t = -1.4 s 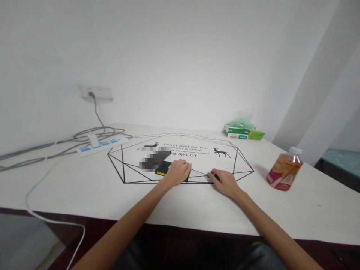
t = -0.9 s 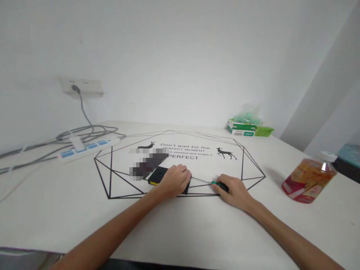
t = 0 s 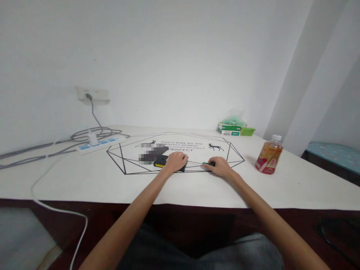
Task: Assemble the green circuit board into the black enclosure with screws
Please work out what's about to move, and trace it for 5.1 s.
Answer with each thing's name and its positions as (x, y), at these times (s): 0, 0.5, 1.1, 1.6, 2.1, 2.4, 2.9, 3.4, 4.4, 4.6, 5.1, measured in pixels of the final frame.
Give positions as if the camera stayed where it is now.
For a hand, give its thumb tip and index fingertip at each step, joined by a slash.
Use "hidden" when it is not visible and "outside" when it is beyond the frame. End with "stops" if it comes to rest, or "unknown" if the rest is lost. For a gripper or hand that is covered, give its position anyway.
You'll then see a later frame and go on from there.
green and black screwdriver: (206, 164) (207, 165) (208, 165) (214, 160) (208, 171) stops
left hand: (186, 156)/(183, 161) (185, 157)/(183, 163) (188, 162)/(190, 162) (197, 158)/(196, 160) (178, 157)/(174, 161) stops
right hand: (203, 165)/(209, 169) (203, 166)/(208, 169) (205, 167)/(210, 168) (213, 160)/(218, 164) (203, 175)/(209, 179) (202, 177)/(208, 180) (202, 175)/(208, 179) (204, 177)/(208, 174) stops

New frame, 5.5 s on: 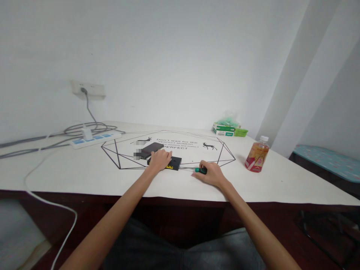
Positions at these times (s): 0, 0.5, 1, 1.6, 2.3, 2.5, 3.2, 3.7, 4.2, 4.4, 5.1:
green and black screwdriver: (198, 170) (198, 169) (198, 171) (201, 168) (200, 168) (199, 169) (200, 168) (202, 166) (206, 162) stops
left hand: (171, 152)/(167, 158) (177, 161)/(171, 158) (179, 170)/(172, 157) (180, 169)/(173, 157) (181, 167)/(184, 164) (181, 167)/(183, 164) (181, 165)/(183, 165) (182, 165)/(183, 167) (187, 158)/(188, 161) (191, 158)/(191, 159) (171, 166)/(175, 159)
right hand: (195, 172)/(200, 170) (196, 173)/(202, 170) (196, 173)/(202, 172) (197, 168)/(202, 171) (196, 170)/(203, 171) (196, 172)/(203, 169) (197, 170)/(203, 172) (201, 166)/(207, 171) (205, 162)/(209, 168) stops

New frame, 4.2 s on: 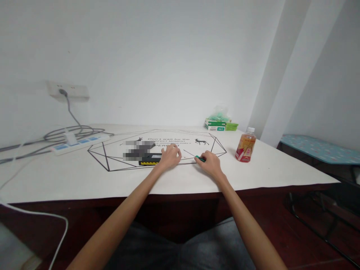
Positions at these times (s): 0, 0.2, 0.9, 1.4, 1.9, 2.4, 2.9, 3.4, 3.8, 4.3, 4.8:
black enclosure with yellow ports: (155, 159) (155, 159) (156, 160) (171, 165) (172, 164) (168, 161) stops
green and black screwdriver: (197, 157) (198, 157) (197, 159) (197, 160) (197, 159) (197, 163) stops
left hand: (178, 156)/(180, 158) (182, 155)/(183, 156) (163, 165)/(166, 158) (182, 157)/(171, 161) (175, 157)/(177, 158) (168, 154)/(167, 156) stops
right hand: (196, 158)/(201, 164) (198, 157)/(202, 163) (197, 159)/(202, 165) (196, 160)/(201, 166) (196, 160)/(201, 165) (196, 164)/(200, 170) (197, 166)/(201, 172) stops

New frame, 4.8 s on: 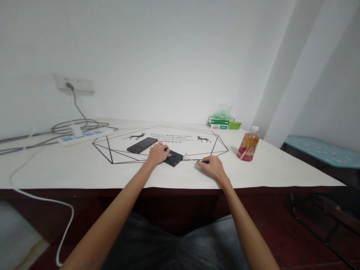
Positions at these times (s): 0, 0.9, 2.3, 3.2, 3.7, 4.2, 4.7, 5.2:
black enclosure with yellow ports: (169, 157) (169, 156) (169, 156) (167, 156) (162, 157) stops
left hand: (168, 149)/(168, 150) (168, 149)/(168, 151) (168, 149)/(168, 150) (171, 150)/(169, 153) (177, 156)/(177, 157) stops
right hand: (200, 163)/(203, 170) (202, 160)/(205, 169) (201, 159)/(203, 168) (198, 157)/(201, 160) stops

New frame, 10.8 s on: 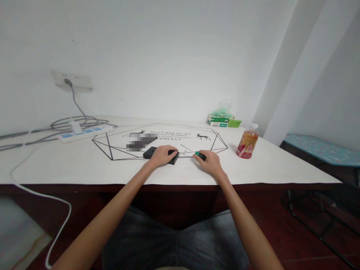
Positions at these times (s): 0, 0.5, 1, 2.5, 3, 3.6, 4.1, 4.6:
green and black screwdriver: (197, 154) (197, 161) stops
right hand: (194, 155)/(198, 159) (190, 160)/(200, 168) (190, 160)/(199, 167) (192, 164)/(197, 162) stops

